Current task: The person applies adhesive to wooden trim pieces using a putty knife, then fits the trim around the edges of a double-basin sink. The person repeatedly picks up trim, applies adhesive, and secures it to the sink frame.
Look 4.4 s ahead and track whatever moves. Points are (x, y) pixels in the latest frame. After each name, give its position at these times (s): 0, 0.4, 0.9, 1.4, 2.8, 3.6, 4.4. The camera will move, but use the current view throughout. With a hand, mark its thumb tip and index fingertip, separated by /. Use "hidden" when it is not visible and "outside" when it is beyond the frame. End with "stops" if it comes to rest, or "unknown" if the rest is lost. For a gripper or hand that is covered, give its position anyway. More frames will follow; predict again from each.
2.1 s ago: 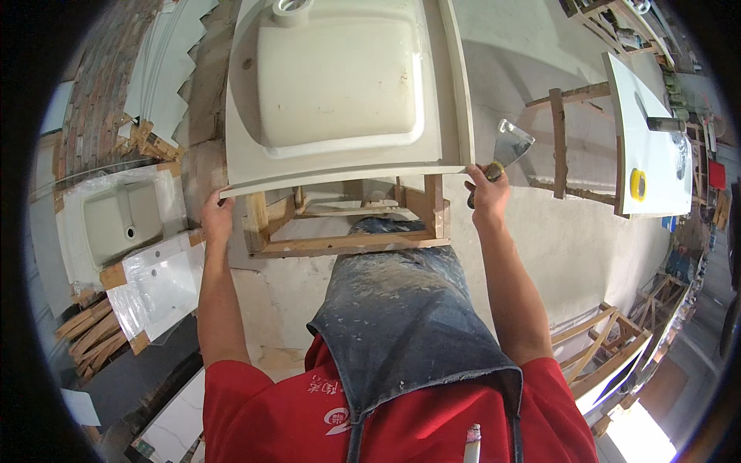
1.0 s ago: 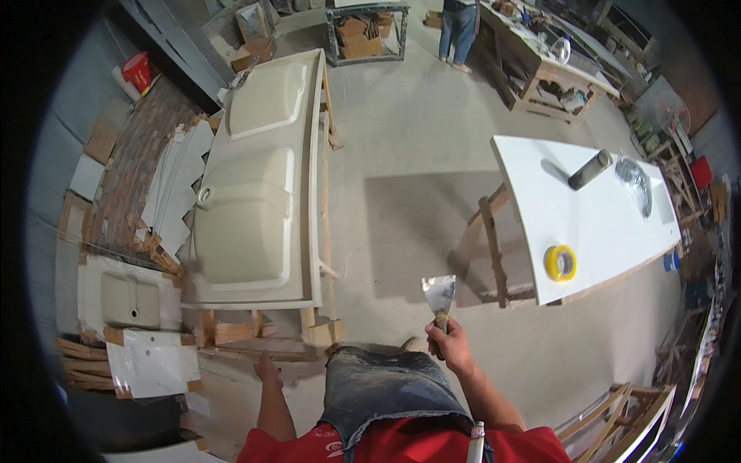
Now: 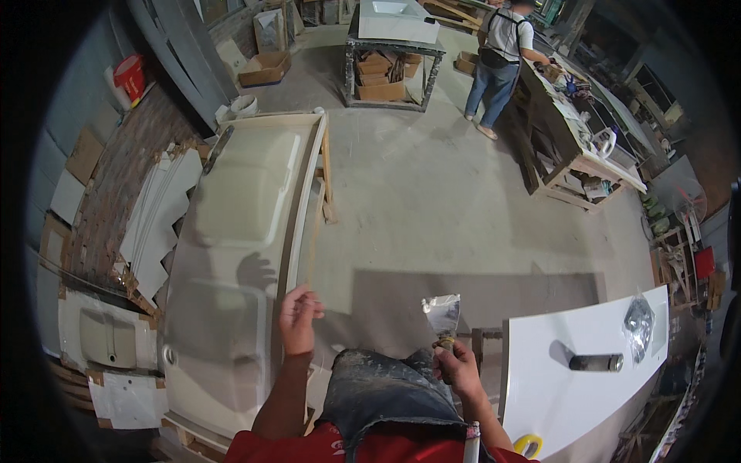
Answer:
putty knife with yellow and black handle: (445, 331) (440, 211) (498, 135) (544, 133) (566, 124) (566, 122) (573, 122)
left hand: (308, 300)/(306, 286) (355, 216)/(352, 214) (416, 136)/(414, 137) (503, 95)/(503, 98) (547, 119)/(548, 121) (547, 120)/(546, 122) (542, 117)/(539, 120)
right hand: (438, 349)/(435, 348) (441, 222)/(438, 227) (501, 136)/(495, 139) (546, 131)/(542, 131) (569, 121)/(567, 123) (565, 120)/(564, 122) (578, 150)/(585, 155)

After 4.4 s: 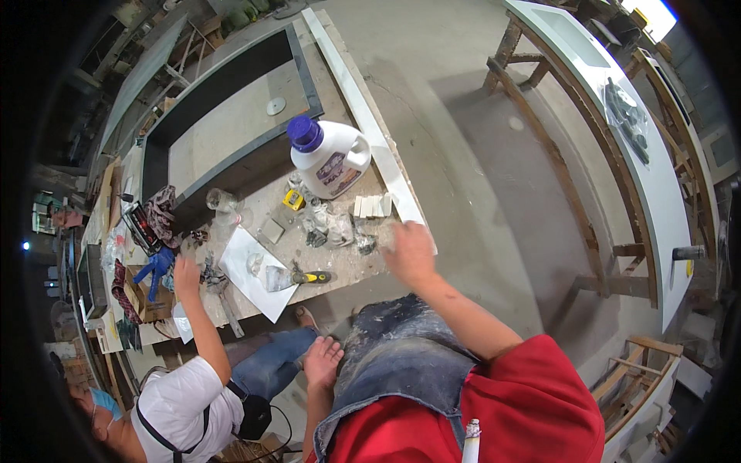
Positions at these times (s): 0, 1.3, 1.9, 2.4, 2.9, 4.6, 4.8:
long white trim strip: (365, 116) (413, 157) (683, 227) hidden hidden outside outside
wide metal scraper with gray handle: (229, 311) (229, 311) (229, 311) (229, 311) (229, 311) (237, 313) (235, 425)
left hand: (316, 341)/(322, 338) (387, 122)/(416, 119) (639, 305)/(648, 282) (584, 399)/(603, 385) (600, 360)/(614, 334) (273, 462)/(260, 449) (261, 450)/(241, 443)
right hand: (387, 251)/(394, 227) (492, 356)/(522, 321) (708, 299)/(730, 264) unknown

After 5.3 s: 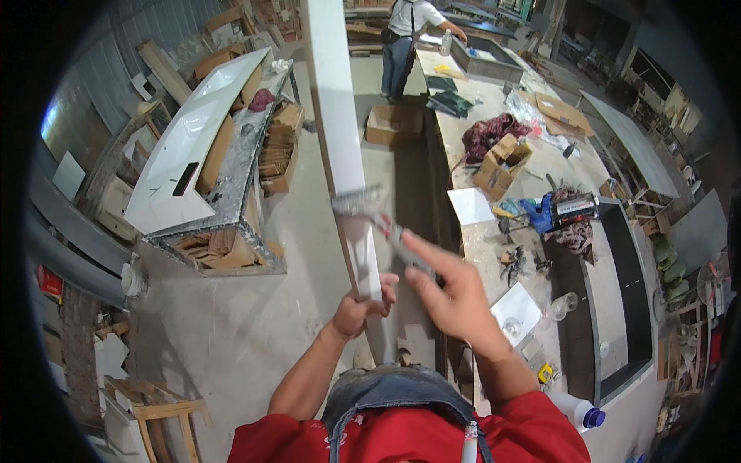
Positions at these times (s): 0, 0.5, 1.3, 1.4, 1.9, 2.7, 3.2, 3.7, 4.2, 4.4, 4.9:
long white trim strip: (342, 145) (367, 101) (237, 205) (232, 205) (246, 212) (240, 161) (228, 145) (222, 123) (227, 260) (211, 299) (157, 361)
wide metal scraper with gray handle: (386, 227) outside (379, 302) (367, 317) (306, 310) (256, 145) (247, 250) (432, 249) (478, 248) (496, 262) hidden
left hand: (381, 307)/(391, 283) (392, 310)/(406, 292) (199, 141)/(230, 138) (187, 122)/(213, 124) (209, 148)/(234, 157) (181, 140)/(251, 107) (176, 149)/(242, 111) (203, 129)/(265, 100) (199, 229)/(224, 203) (171, 276)/(193, 238) (236, 388)/(228, 367)
right hand: (416, 275)/(409, 238) outside (421, 336)/(414, 315) (416, 354)/(405, 331) (366, 339)/(351, 318) (300, 171)/(286, 147) (335, 276)/(312, 242) outside (458, 261)/(472, 254) (474, 279)/(490, 271) (333, 294)/(325, 270)

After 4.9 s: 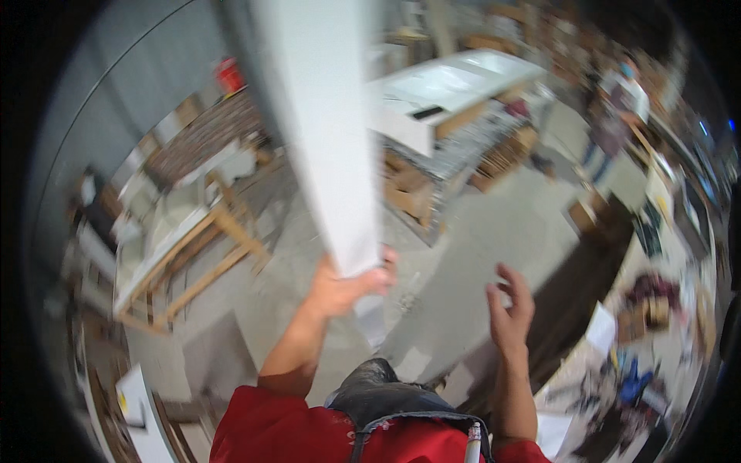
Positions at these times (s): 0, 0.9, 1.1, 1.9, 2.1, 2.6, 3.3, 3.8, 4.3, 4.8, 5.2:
long white trim strip: (342, 197) (217, 292) (213, 278) (164, 262) (160, 265) (157, 271) (159, 273) (160, 277) (164, 269) stops
left hand: (382, 274)/(389, 256) (211, 314)/(207, 289) (206, 294)/(202, 280) (158, 267)/(159, 265) (154, 267)/(155, 266) (152, 273)/(153, 274) (152, 275)/(154, 276) stops
right hand: (493, 289)/(505, 269) (264, 224)/(254, 211) (261, 222)/(255, 213) (195, 231)/(195, 229) (184, 234)/(186, 233) (179, 241)/(182, 240) (180, 244)/(181, 241) (182, 246)/(184, 245) (182, 255)/(183, 255) stops

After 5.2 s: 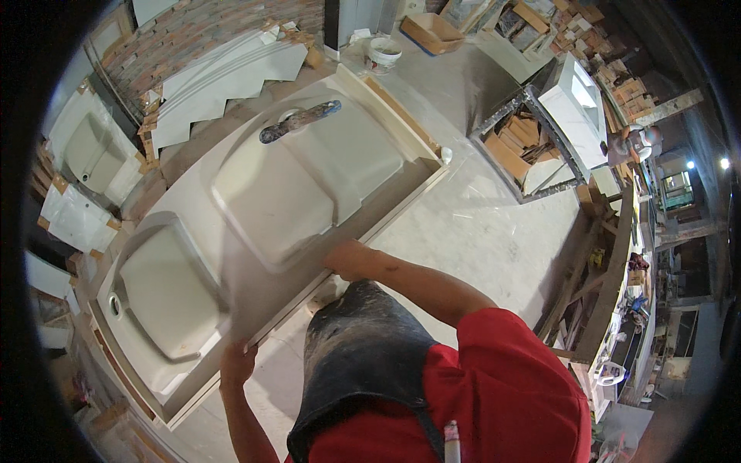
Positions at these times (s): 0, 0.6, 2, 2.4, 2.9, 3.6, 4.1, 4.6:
long white trim strip: (302, 295) (301, 297) (303, 298) (293, 315) (272, 333) (263, 339) (267, 342) (259, 356)
left hand: (255, 347)/(251, 339) (254, 348)/(250, 339) (251, 347)/(249, 343) (266, 357)/(255, 346) (239, 385)/(211, 385) (201, 410)/(183, 411) (201, 417)/(184, 414) (205, 418)/(190, 415)
right hand: (341, 269)/(337, 268) (338, 273)/(337, 270) (326, 281)/(331, 275) (332, 277)/(331, 271) (343, 264)/(342, 257) (349, 257)/(345, 252) (345, 265)/(341, 258) (344, 282)/(338, 268)

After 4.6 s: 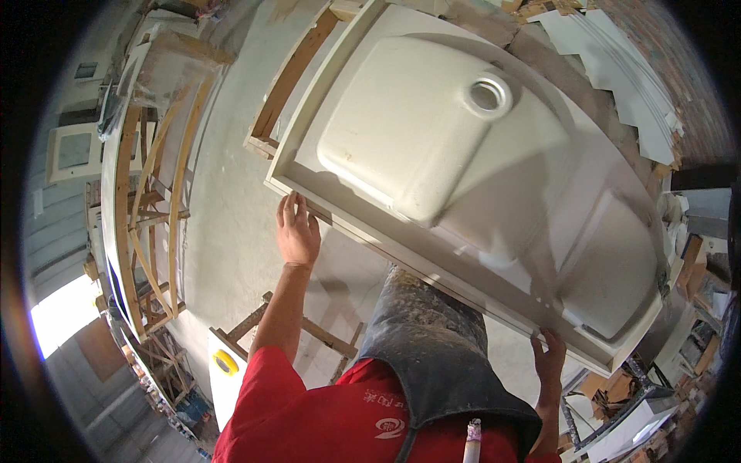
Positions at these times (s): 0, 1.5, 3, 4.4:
long white trim strip: (449, 289) (473, 301) (512, 310) (473, 287)
left hand: (309, 217)/(301, 195) (369, 252)/(377, 233) (371, 236)/(377, 218) (412, 250)/(406, 243)
right hand: (533, 340)/(542, 329) (508, 325)/(511, 314) (565, 345)/(574, 341) (570, 342)/(576, 334)

